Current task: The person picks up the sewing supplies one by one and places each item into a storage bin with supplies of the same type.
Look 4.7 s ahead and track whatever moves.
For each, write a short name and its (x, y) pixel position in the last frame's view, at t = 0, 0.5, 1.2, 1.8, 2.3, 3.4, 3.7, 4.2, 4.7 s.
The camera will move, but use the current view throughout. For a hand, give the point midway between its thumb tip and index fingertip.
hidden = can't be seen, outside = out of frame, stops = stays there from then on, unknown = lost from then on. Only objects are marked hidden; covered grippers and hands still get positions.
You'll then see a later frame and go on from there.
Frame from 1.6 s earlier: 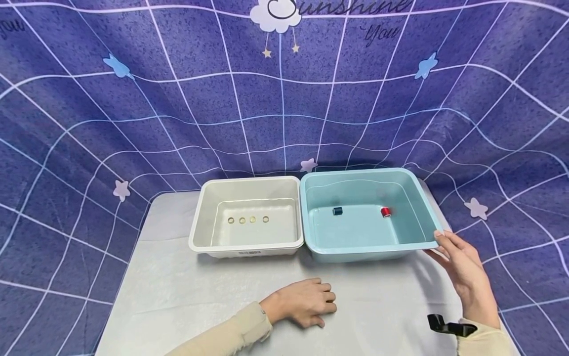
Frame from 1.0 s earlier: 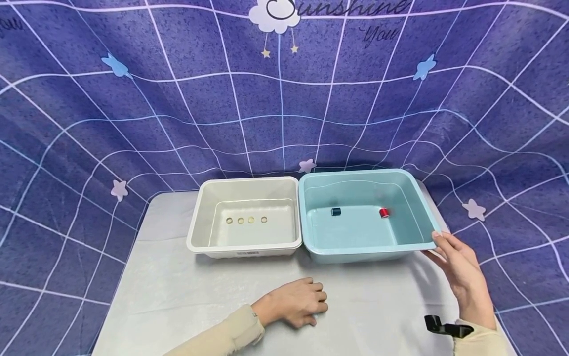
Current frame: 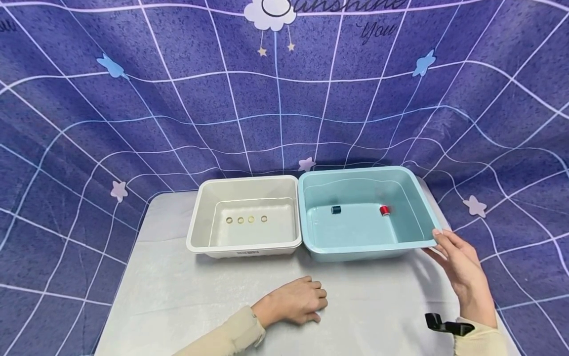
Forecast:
light blue thread spool: hidden (326, 306) (338, 279) (361, 237) (371, 199) (378, 195) (377, 197) (375, 202) hidden
left hand: (315, 315) (320, 307) (337, 283) (360, 240) (370, 204) (376, 200) (377, 201) (377, 209) (367, 205)

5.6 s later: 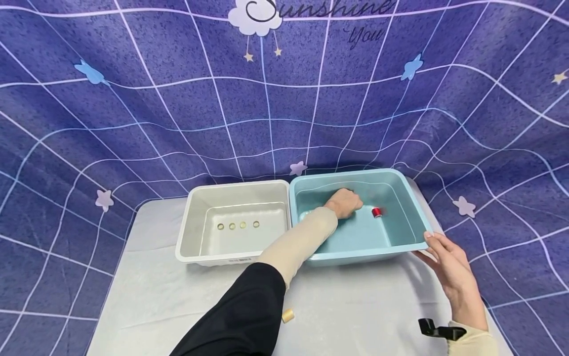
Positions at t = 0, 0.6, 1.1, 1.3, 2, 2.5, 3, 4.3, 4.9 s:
left hand: (346, 209) (349, 208) (348, 208) (348, 206) (353, 204) (359, 199) (358, 196) (336, 208) (323, 256)

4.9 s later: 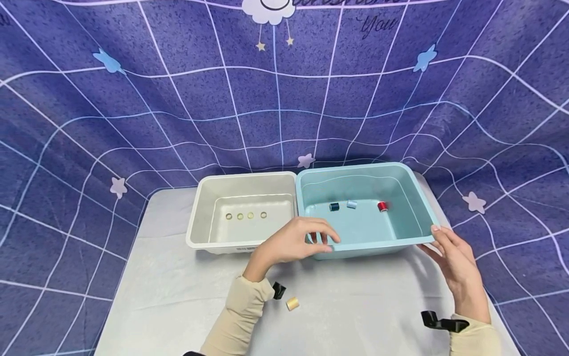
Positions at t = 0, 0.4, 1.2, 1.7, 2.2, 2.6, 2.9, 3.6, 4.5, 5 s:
pale yellow thread spool: (293, 304) (293, 304) (293, 304) (293, 304) (295, 306) (295, 309) (295, 309) (308, 296) (322, 281) (325, 258)
left hand: (330, 246) (318, 269) (301, 291) (296, 299) (294, 311) (291, 311) (290, 309) (304, 296) (316, 280) (318, 259)

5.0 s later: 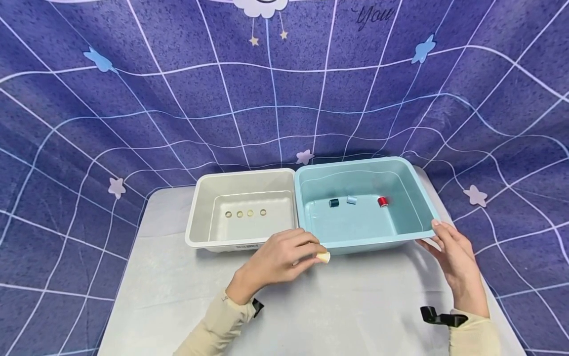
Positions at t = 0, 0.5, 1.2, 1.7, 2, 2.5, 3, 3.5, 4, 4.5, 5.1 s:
pale yellow thread spool: (324, 256) (328, 234) (339, 206) (345, 190) (350, 184) (359, 173) (366, 172) (373, 185) (373, 190) (372, 194) (371, 197)
left hand: (317, 257) (321, 235) (332, 208) (339, 190) (343, 185) (352, 175) (361, 174) (368, 186) (367, 190) (365, 196) (363, 198)

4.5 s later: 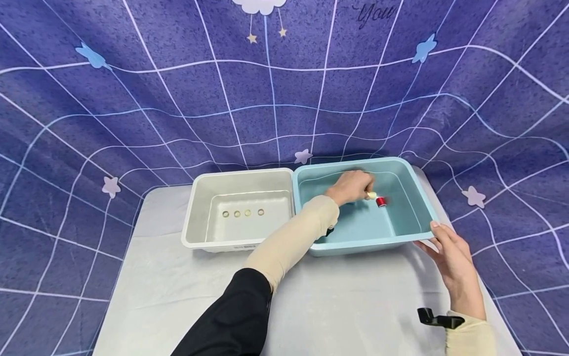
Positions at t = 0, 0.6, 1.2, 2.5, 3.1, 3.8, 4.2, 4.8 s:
left hand: (363, 196) (361, 198) (360, 201) (361, 198) (364, 199) (361, 196) (355, 188) (347, 172)

